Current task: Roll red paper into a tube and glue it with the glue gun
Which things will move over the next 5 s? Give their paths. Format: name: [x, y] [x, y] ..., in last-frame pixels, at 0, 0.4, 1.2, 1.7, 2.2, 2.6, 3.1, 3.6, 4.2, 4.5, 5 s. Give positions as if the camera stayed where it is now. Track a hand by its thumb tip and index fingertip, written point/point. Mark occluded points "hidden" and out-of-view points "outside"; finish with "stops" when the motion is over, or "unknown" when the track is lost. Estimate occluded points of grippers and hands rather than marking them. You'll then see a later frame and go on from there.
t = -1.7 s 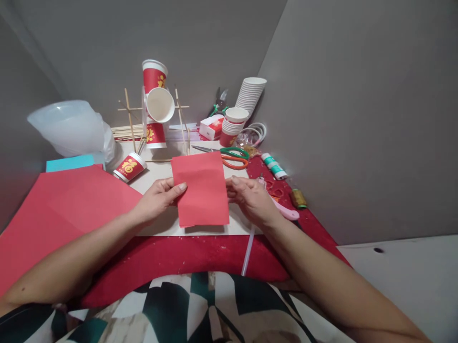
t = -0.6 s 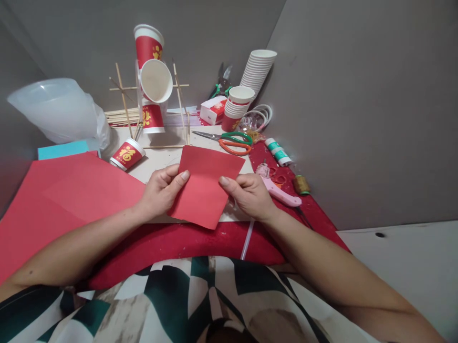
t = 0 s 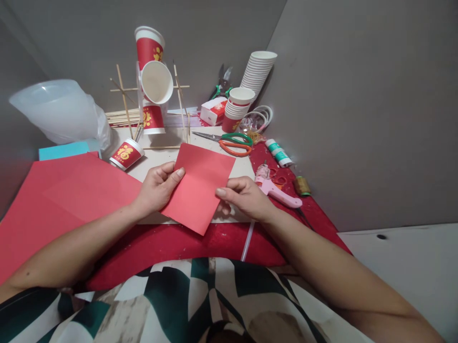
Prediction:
red paper sheet: [198, 187] [221, 152] [216, 167] [203, 163] [208, 163] [224, 145] [195, 158] [193, 168] [203, 171] [204, 165] [193, 152]
left hand: [191, 171]/[194, 172] [183, 162]/[185, 167] [211, 193]/[194, 212] [200, 188]/[180, 205] [197, 182]/[180, 203] [197, 178]/[193, 184] [182, 167]/[181, 171] [183, 168]/[185, 164] [168, 154]/[168, 160] [169, 152]/[176, 156] [179, 162]/[181, 163]
right hand: [212, 194]/[220, 208] [228, 165]/[229, 181] [209, 187]/[216, 203] [239, 161]/[238, 156] [234, 164]/[241, 143] [244, 155]/[255, 153] [213, 190]/[211, 190] [239, 149]/[235, 150] [221, 142]/[222, 151] [226, 140]/[226, 147] [219, 140]/[220, 148]

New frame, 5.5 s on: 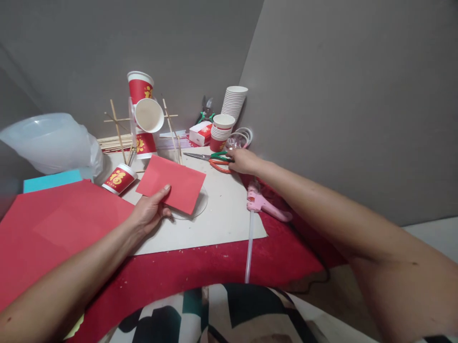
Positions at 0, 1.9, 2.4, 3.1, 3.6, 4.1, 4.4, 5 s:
red paper sheet: [172, 184] [165, 175] stops
scissors with orange and green handles: [214, 159] [292, 241] [291, 242] [290, 244] [292, 246] [296, 247] stops
left hand: [172, 186]/[170, 185] [156, 179]/[162, 174] stops
right hand: [232, 165]/[226, 159] [297, 240]/[252, 253] unknown

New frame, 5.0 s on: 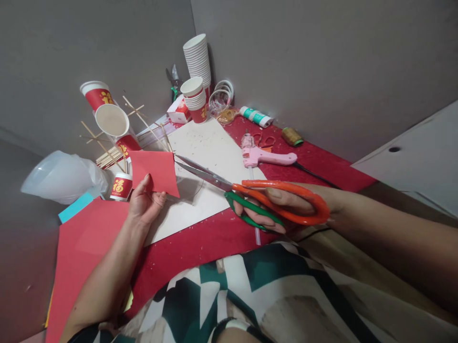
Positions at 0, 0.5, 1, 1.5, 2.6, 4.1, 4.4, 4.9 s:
red paper sheet: [155, 172] [155, 172] [155, 172] [158, 173] [160, 176] [172, 182] [175, 184] [177, 185]
scissors with orange and green handles: [249, 195] [253, 198] [251, 197] [252, 196] [256, 204] [251, 212] [250, 210] [247, 209]
left hand: [149, 177]/[151, 172] [149, 177]/[151, 172] [150, 177]/[151, 173] [153, 176]/[155, 173] [155, 177]/[154, 165] [168, 187]/[167, 183] [172, 189]/[171, 184] [174, 188]/[174, 182]
right hand: [265, 190]/[242, 215] [273, 194]/[244, 219] [268, 193]/[245, 218] [272, 191]/[243, 216] [255, 194]/[254, 229] [252, 202]/[246, 234] [246, 202]/[246, 230] [248, 204]/[239, 227]

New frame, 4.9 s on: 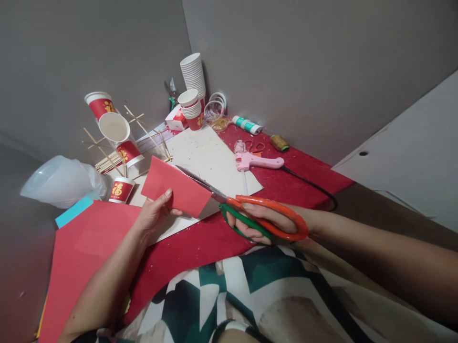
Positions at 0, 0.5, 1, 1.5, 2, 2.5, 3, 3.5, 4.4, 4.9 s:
red paper sheet: [175, 188] [183, 192] [188, 198] [181, 183] [185, 184] [188, 186] [189, 188] [193, 193] [171, 181] [175, 157]
scissors with orange and green handles: [240, 208] [243, 202] [243, 204] [242, 201] [244, 198] [245, 195] [243, 194] [241, 192] [199, 144] hidden
left hand: [173, 190]/[173, 185] [181, 198]/[184, 198] [186, 205]/[187, 216] [180, 195]/[177, 199] [185, 198]/[186, 196] [188, 201]/[191, 199] [189, 202]/[192, 206] [192, 207]/[194, 210] [172, 187]/[170, 189] [154, 182]/[165, 188]
right hand: [240, 202]/[234, 226] [238, 194]/[252, 223] [239, 197]/[243, 225] [241, 195]/[237, 219] [238, 190]/[244, 217] [239, 186]/[238, 213] [239, 189]/[235, 216] [238, 188]/[237, 209] [198, 146]/[207, 140] [179, 151]/[183, 150]

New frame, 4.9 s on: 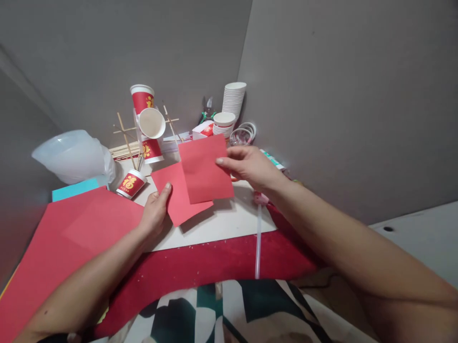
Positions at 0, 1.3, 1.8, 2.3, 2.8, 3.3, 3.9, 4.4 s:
red paper sheet: [205, 169] [191, 192] [192, 190] [205, 220] [199, 198] [207, 209] [193, 181] [213, 216]
red paper sheet: [179, 196] [156, 189] stops
left hand: [173, 185]/[180, 194] [186, 194]/[191, 203] [186, 194]/[191, 202] [195, 202]/[201, 206] [191, 197]/[193, 197] [188, 204]/[189, 196] [182, 189]/[181, 187] [193, 201]/[196, 195]
right hand: [212, 164]/[215, 164] [212, 200]/[215, 208] [210, 192]/[213, 198] [211, 194]/[215, 194] [213, 191]/[222, 183] [224, 193]/[218, 188] [231, 172]/[218, 160] [213, 201]/[214, 200]

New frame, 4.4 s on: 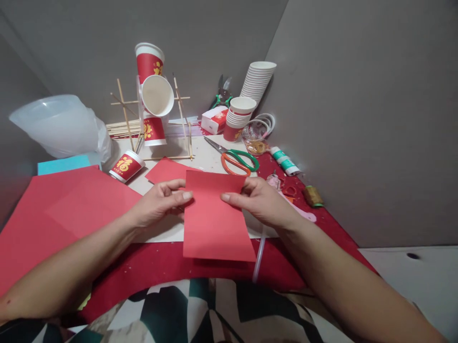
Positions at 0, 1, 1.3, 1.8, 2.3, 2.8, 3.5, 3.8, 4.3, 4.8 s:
red paper sheet: [216, 215] [219, 220] [216, 221] [202, 196] [204, 188] [204, 193] [212, 179] [210, 179] [210, 184] [211, 186]
left hand: [195, 195]/[198, 188] [187, 207]/[199, 178] [201, 200]/[204, 191] [188, 183]/[182, 183] [193, 191]/[189, 185] [192, 196]/[193, 190] [189, 190]/[181, 178] [194, 190]/[180, 184] [190, 186]/[176, 187] [192, 187]/[183, 190]
right hand: [219, 198]/[219, 196] [245, 199]/[226, 201] [242, 203]/[221, 207] [227, 207]/[228, 176] [225, 190]/[232, 195] [220, 189]/[231, 182] [232, 177]/[237, 179] [228, 179]/[234, 178] [224, 185]/[224, 191] [223, 188]/[222, 193]

